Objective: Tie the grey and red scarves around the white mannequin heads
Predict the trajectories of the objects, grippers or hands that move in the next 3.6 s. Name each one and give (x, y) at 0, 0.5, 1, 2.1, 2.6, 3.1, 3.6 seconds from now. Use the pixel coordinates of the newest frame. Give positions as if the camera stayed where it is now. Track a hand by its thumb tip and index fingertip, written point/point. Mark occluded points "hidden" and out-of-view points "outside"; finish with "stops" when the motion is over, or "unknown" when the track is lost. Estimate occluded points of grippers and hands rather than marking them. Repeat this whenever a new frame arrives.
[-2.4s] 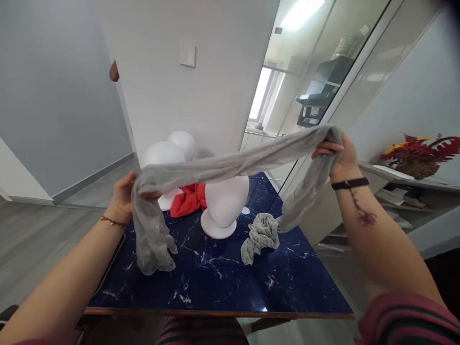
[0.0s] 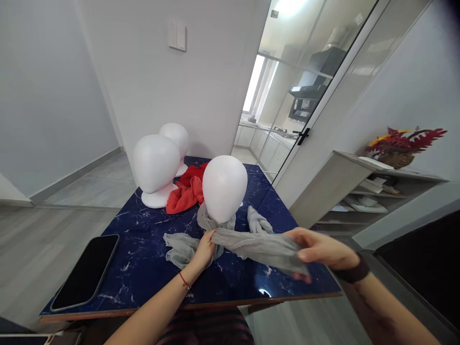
grey scarf: (234, 241) (239, 155) (211, 203) (216, 189) (209, 222) (219, 227) (223, 235)
right hand: (300, 259)/(279, 258) (308, 99)/(275, 65) (230, 137)/(228, 137) (239, 128)/(238, 125) (254, 148)/(254, 153) unknown

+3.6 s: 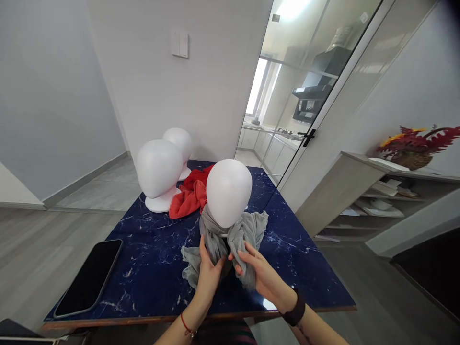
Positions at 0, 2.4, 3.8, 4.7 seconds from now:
grey scarf: (226, 241) (217, 237) (226, 240) (228, 245)
left hand: (226, 253)/(209, 234) (216, 249)/(209, 243) (237, 245)/(239, 254) (219, 248)/(224, 233)
right hand: (238, 251)/(237, 247) (261, 221)/(258, 226) (225, 261)/(240, 242) (242, 259)/(244, 264)

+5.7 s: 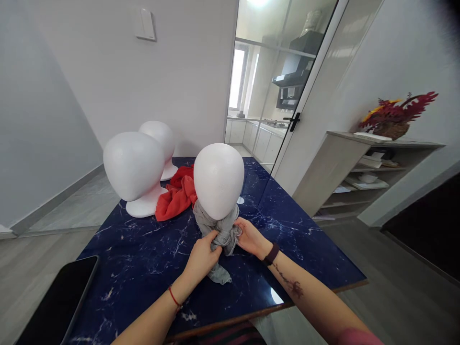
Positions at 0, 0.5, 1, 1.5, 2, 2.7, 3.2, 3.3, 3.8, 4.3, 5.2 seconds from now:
grey scarf: (224, 234) (224, 231) (222, 234) (223, 230) (223, 231) (219, 225) (217, 226) (217, 228) (223, 251) (224, 246) (220, 248)
left hand: (217, 247)/(224, 236) (216, 237)/(221, 230) (222, 232)/(224, 227) (221, 234)/(226, 224) (222, 233)/(227, 225) (210, 227)/(199, 234) (213, 229)/(210, 235) (219, 233)/(217, 237) (223, 238)/(219, 240) (219, 232)/(224, 238) (192, 227)/(198, 223)
right hand: (231, 223)/(228, 222) (232, 221)/(229, 216) (231, 229)/(229, 221) (235, 221)/(240, 208) (237, 230)/(236, 227) (256, 195)/(256, 196) (264, 201)/(260, 201) (251, 226)/(246, 224) (244, 270)/(241, 265) (209, 317)/(204, 311) (247, 212)/(242, 209)

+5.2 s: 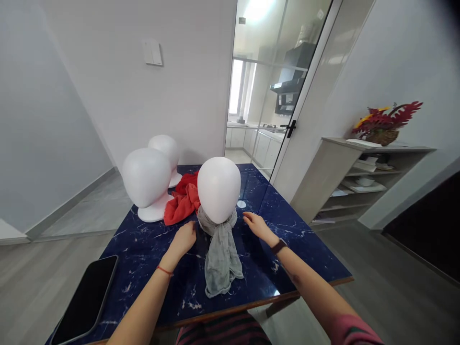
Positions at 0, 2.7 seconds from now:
left hand: (197, 231)/(202, 228) (210, 224)/(211, 220)
right hand: (245, 217)/(241, 215) (261, 181)/(261, 183)

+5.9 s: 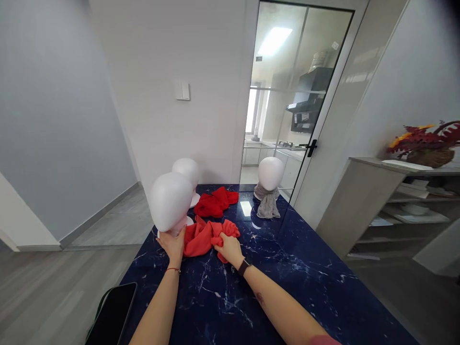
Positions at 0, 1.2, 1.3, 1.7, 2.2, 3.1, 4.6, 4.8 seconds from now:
white mannequin head: hidden hidden (190, 211) (217, 220) (214, 221) (224, 221) stops
coral red scarf: (208, 237) (271, 234) (270, 231) (288, 228) (286, 229) (285, 231) (286, 231) (292, 234)
right hand: (216, 245)/(221, 241) (230, 258)/(229, 238) (240, 251)/(237, 240) (278, 227)/(268, 227) (263, 232)/(262, 225) (251, 237)/(248, 232) (262, 233)/(258, 230) (283, 239)/(280, 233)

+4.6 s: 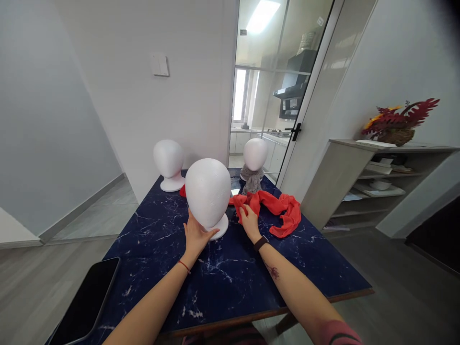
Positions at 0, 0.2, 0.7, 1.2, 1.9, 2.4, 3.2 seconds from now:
coral red scarf: (264, 203) (269, 204) (264, 253) (229, 252) (227, 272) (224, 282) (225, 263)
left hand: (216, 228)/(194, 208) (209, 241)/(186, 224) (228, 318)/(238, 296) (114, 264)/(121, 266) (126, 279)/(134, 271) (169, 301)/(186, 280) (181, 295)/(190, 279)
right hand: (242, 206)/(240, 205) (260, 208)/(258, 204) (236, 326)/(237, 306) (277, 245)/(268, 238) (295, 271)/(282, 255) (250, 300)/(247, 292) (255, 262)/(245, 245)

